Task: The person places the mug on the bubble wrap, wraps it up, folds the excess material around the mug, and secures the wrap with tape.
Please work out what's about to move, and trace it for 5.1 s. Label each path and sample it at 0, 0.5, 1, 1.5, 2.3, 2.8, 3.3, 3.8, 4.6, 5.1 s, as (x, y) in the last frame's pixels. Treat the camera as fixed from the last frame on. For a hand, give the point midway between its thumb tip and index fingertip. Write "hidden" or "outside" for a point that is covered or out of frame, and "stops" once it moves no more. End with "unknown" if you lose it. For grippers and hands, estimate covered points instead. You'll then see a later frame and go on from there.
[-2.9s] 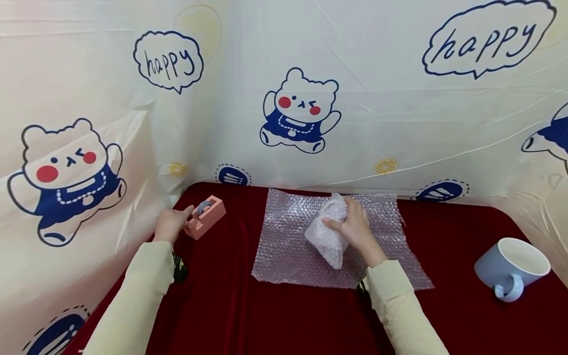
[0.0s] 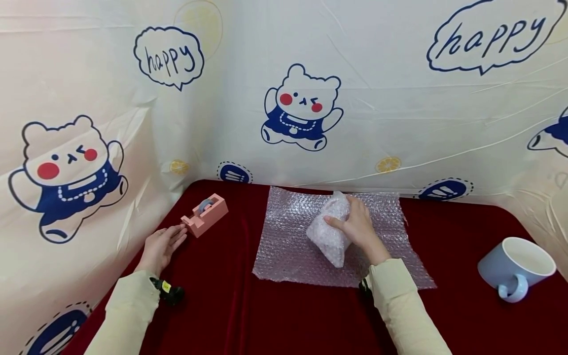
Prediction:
strip of clear tape: hidden hidden hidden (184, 227) (202, 210) (279, 211) (321, 206) (327, 204) (336, 201) (336, 202)
left hand: (167, 226) (167, 228) (171, 227) (170, 233) (192, 216) (267, 220) (311, 218) (319, 216) stops

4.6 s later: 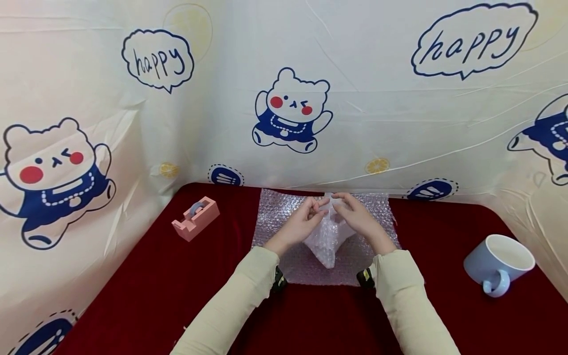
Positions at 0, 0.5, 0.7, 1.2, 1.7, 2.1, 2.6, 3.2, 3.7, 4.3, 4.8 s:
left hand: (313, 214) (313, 216) (311, 216) (311, 213) (311, 212) (314, 211) (312, 218) (310, 213) (310, 212) (317, 206) (323, 204)

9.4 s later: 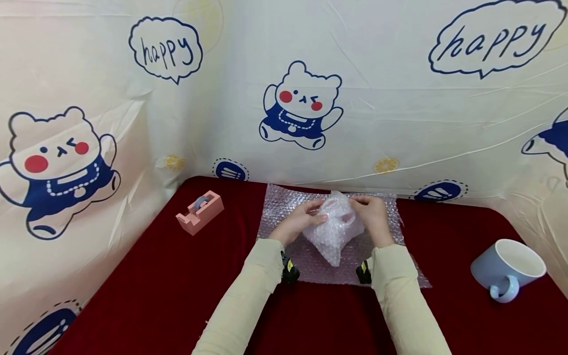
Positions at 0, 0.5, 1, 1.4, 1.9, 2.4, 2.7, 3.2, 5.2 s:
bubble-wrapped mug: (335, 228) (334, 228) (333, 227) (333, 227) (333, 227) (334, 226) (350, 218) (395, 218) hidden
left hand: (318, 208) (317, 209) (312, 211) (312, 202) (315, 200) (317, 199) (331, 193) (372, 200) (381, 223)
right hand: (344, 201) (346, 200) (353, 202) (350, 217) (348, 217) (348, 215) (362, 205) (404, 201) unknown

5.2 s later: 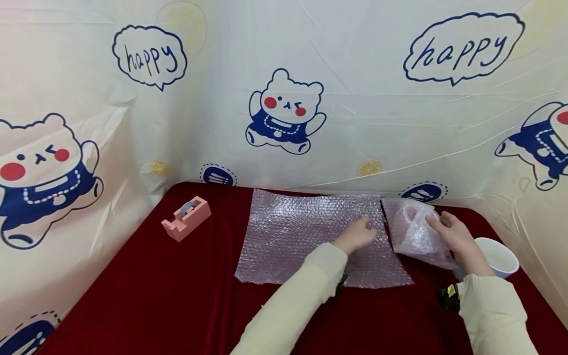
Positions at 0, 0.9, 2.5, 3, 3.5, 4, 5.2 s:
light blue mug: (493, 259) (493, 259) hidden (480, 262) (493, 266) (499, 260) (401, 223)
left hand: (365, 225) (239, 228) (241, 231) stops

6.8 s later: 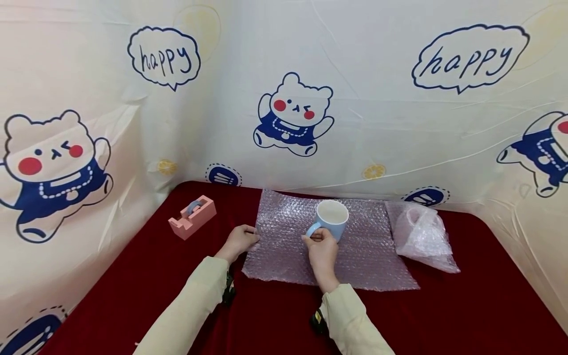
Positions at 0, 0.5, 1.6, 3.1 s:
left hand: (249, 235) (249, 235) (248, 226) (253, 219)
right hand: (298, 237) (296, 238) (351, 241) (394, 271)

